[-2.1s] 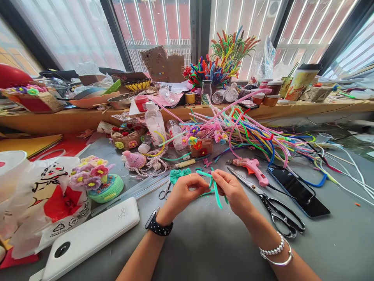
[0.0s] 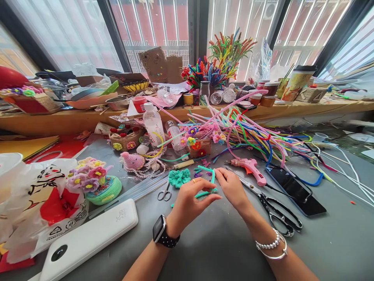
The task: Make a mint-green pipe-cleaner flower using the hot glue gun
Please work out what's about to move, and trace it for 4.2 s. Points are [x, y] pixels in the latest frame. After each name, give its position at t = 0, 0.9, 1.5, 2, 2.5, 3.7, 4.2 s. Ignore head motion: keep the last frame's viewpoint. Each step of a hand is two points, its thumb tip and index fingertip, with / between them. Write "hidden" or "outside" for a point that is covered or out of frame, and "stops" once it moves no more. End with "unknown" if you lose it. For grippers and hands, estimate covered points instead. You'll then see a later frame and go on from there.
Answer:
mint-green pipe cleaner: [213, 175] [213, 175] [202, 196] [208, 186] [214, 173] stops
left hand: [218, 194]/[217, 190] [209, 188]/[208, 189] [197, 182]/[199, 179] [202, 181]/[205, 181] [214, 192]/[219, 191] [217, 186]/[209, 191] [217, 188]/[213, 192]
right hand: [215, 170]/[213, 180] [214, 171]/[218, 183] [202, 194]/[212, 201] [207, 178]/[211, 189] [216, 168]/[216, 178] [215, 169]/[215, 179] [214, 168]/[219, 181]

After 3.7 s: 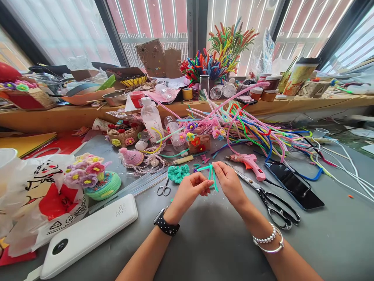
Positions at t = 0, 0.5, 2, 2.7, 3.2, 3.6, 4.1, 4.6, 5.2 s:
mint-green pipe cleaner: [212, 169] [212, 170] [210, 177] [205, 176] [205, 177] [202, 173] [201, 174] [202, 173] [198, 169]
left hand: [216, 181]/[208, 186] [216, 183]/[212, 187] [204, 174]/[204, 173] [203, 172]/[202, 177] [208, 177]/[211, 171] [203, 173]/[205, 171] [202, 171]/[203, 172] [202, 173]/[205, 170] [198, 169]/[199, 167]
right hand: [214, 164]/[214, 174] [213, 164]/[218, 176] [209, 171]/[210, 179] [206, 175]/[207, 184] [206, 175]/[207, 181] [210, 175]/[204, 170] [208, 177]/[200, 169] [212, 175]/[201, 168] [203, 183]/[197, 180]

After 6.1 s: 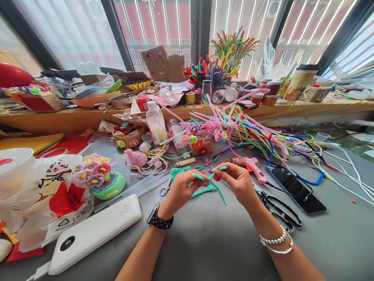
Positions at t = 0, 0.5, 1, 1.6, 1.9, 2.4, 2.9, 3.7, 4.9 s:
mint-green pipe cleaner: [210, 180] [213, 177] [208, 176] [208, 176] [206, 176] [203, 173] [207, 178] [208, 179] [209, 181]
left hand: [207, 181]/[211, 182] [210, 182]/[211, 179] [205, 178]/[207, 177] [206, 175]/[205, 173] [207, 175]/[205, 174] [203, 171]/[200, 172] [205, 176]/[205, 176] [206, 180]/[205, 180] [210, 178]/[203, 176]
right hand: [215, 172]/[214, 173] [216, 169]/[217, 173] [207, 177]/[207, 182] [208, 179]/[207, 172] [208, 178]/[207, 174] [208, 182]/[202, 181] [211, 180]/[208, 180] [209, 178]/[213, 181] [206, 183]/[206, 179]

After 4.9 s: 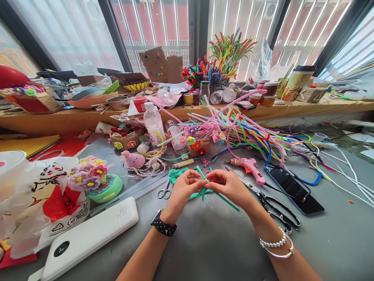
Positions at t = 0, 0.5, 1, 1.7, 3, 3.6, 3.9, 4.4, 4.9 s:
mint-green pipe cleaner: [207, 183] [212, 182] [212, 188] [217, 187] [210, 179] [207, 180] [203, 175] [183, 161] [194, 166]
mint-green pipe cleaner: [196, 195] [196, 195] [196, 195] [196, 195] [196, 195] [196, 195] [196, 195] [195, 199] [203, 180]
left hand: [209, 180]/[201, 178] [209, 184]/[209, 186] [210, 191]/[206, 187] [208, 189]/[213, 197] [210, 182]/[209, 177] [210, 185]/[207, 180] [203, 179]/[199, 175] [182, 164]/[178, 161] [193, 170]/[188, 169]
right hand: [205, 185]/[205, 181] [207, 178]/[210, 182] [206, 184]/[216, 194] [211, 181]/[220, 190] [212, 183]/[210, 183] [211, 182]/[207, 184] [212, 177]/[209, 174] [199, 200]/[197, 199] [205, 182]/[206, 183]

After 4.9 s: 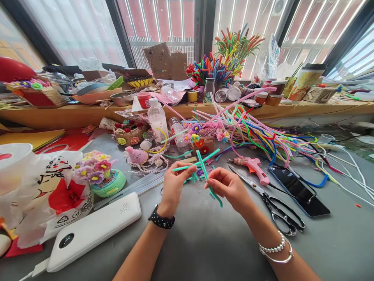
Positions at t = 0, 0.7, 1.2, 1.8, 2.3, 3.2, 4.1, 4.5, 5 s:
mint-green pipe cleaner: [198, 164] [212, 171] [212, 173] [213, 172] [214, 174] [209, 172] [218, 179] [216, 175] [206, 168]
mint-green pipe cleaner: [207, 178] [211, 178] [211, 177] [212, 176] [212, 178] [207, 175] [211, 186] [208, 186] [201, 181]
left hand: [196, 167]/[191, 167] [209, 175]/[207, 172] [211, 176]/[203, 170] [215, 179]/[213, 175] [214, 179]/[215, 179] [209, 175]/[210, 178] [214, 181]/[216, 185] [213, 177]/[211, 176] [204, 171]/[197, 167]
right hand: [208, 180]/[209, 181] [210, 172]/[211, 178] [210, 173]/[210, 173] [213, 171]/[212, 171] [212, 171]/[212, 173] [233, 159]/[227, 157] [215, 174]/[208, 168] [210, 175]/[208, 175] [205, 181]/[202, 184]

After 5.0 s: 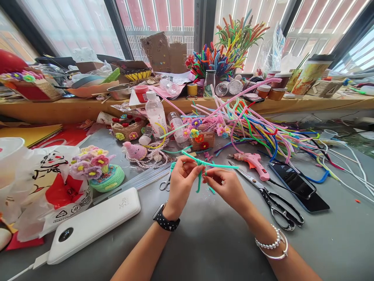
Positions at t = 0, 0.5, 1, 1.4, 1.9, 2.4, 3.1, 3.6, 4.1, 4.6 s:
mint-green pipe cleaner: [206, 164] [202, 163] [209, 171] [209, 172] [208, 174] [209, 174] [209, 175] [207, 176] [200, 164] [201, 162]
mint-green pipe cleaner: [200, 177] [197, 176] [204, 189] [202, 191] [205, 192] [207, 192] [209, 196] [211, 197] [205, 179] [202, 178]
left hand: [204, 167]/[196, 163] [201, 165]/[201, 162] [214, 177]/[207, 173] [214, 181]/[207, 176] [211, 183]/[213, 185] [212, 183]/[216, 186] [214, 186]/[216, 190] [212, 185]/[212, 195] [205, 169]/[208, 172] [203, 167]/[205, 168]
right hand: [204, 177]/[201, 180] [207, 176]/[206, 180] [211, 173]/[213, 182] [209, 176]/[215, 185] [208, 178]/[214, 185] [209, 175]/[215, 184] [210, 179]/[215, 188] [208, 179]/[214, 186] [212, 175]/[204, 170] [211, 176]/[204, 176]

